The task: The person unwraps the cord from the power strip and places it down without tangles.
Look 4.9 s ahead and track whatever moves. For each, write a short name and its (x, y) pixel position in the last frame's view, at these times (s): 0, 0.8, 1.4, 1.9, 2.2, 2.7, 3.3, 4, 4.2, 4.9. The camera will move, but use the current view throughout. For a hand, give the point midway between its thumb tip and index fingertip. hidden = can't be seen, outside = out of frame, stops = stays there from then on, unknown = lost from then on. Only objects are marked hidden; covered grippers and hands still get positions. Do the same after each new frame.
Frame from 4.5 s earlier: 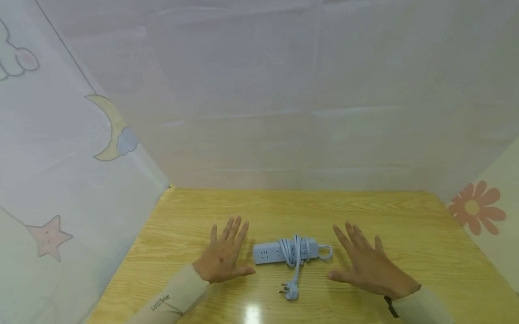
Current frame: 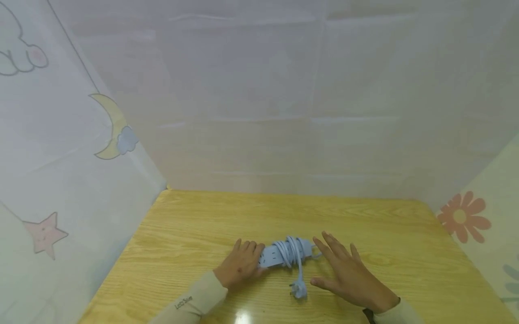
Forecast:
white power strip with cord: (281, 254) (279, 240) (280, 240) (281, 243) (280, 244) (281, 248) (279, 247) (276, 234) (276, 234) (279, 238)
left hand: (269, 259) (266, 248) (268, 250) (269, 252) (268, 253) (268, 256) (266, 255) (263, 244) stops
right hand: (318, 261) (305, 276) (300, 280) (298, 281) (305, 272) (322, 250) (340, 244) (322, 278) (318, 286) (323, 265)

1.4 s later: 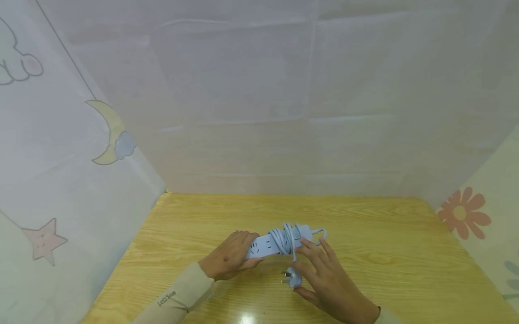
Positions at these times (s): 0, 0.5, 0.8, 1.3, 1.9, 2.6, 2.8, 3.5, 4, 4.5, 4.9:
white power strip with cord: (278, 241) (279, 244) (278, 245) (279, 249) (277, 248) (274, 235) (274, 235) (277, 239) (280, 244) (284, 250) (285, 252)
right hand: (299, 281) (295, 282) (303, 272) (319, 250) (338, 244) (321, 278) (318, 286) (322, 265) (326, 239) (317, 250) (317, 252)

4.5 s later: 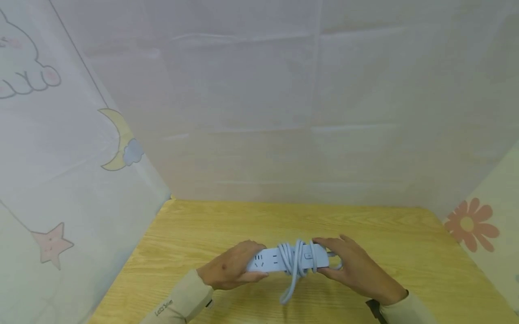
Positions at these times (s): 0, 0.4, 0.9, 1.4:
white power strip with cord: (287, 258) (288, 260) (290, 251) (293, 244)
left hand: (273, 265) (273, 267) (267, 251) (280, 289)
right hand: (321, 259) (321, 261) (324, 253) (329, 250)

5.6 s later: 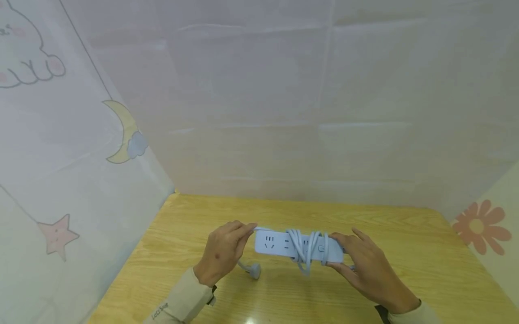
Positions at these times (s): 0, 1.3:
left hand: (260, 231) (259, 263)

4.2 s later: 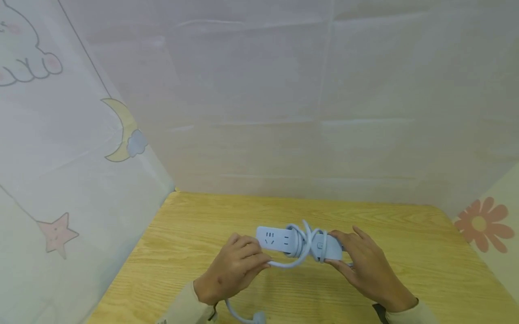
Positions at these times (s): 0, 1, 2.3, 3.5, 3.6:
left hand: (277, 266) (265, 243) (255, 234) (263, 263) (263, 267)

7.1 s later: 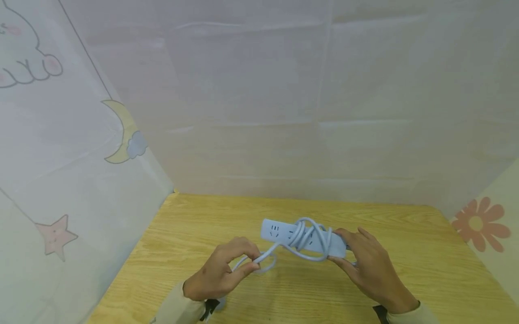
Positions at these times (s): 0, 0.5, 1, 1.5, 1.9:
white power strip with cord: (303, 238) (302, 242) (304, 246) (301, 253) (299, 258)
left hand: (266, 266) (258, 240) (249, 226) (243, 219) (241, 221)
right hand: (339, 246) (338, 248) (340, 251) (338, 255) (336, 258)

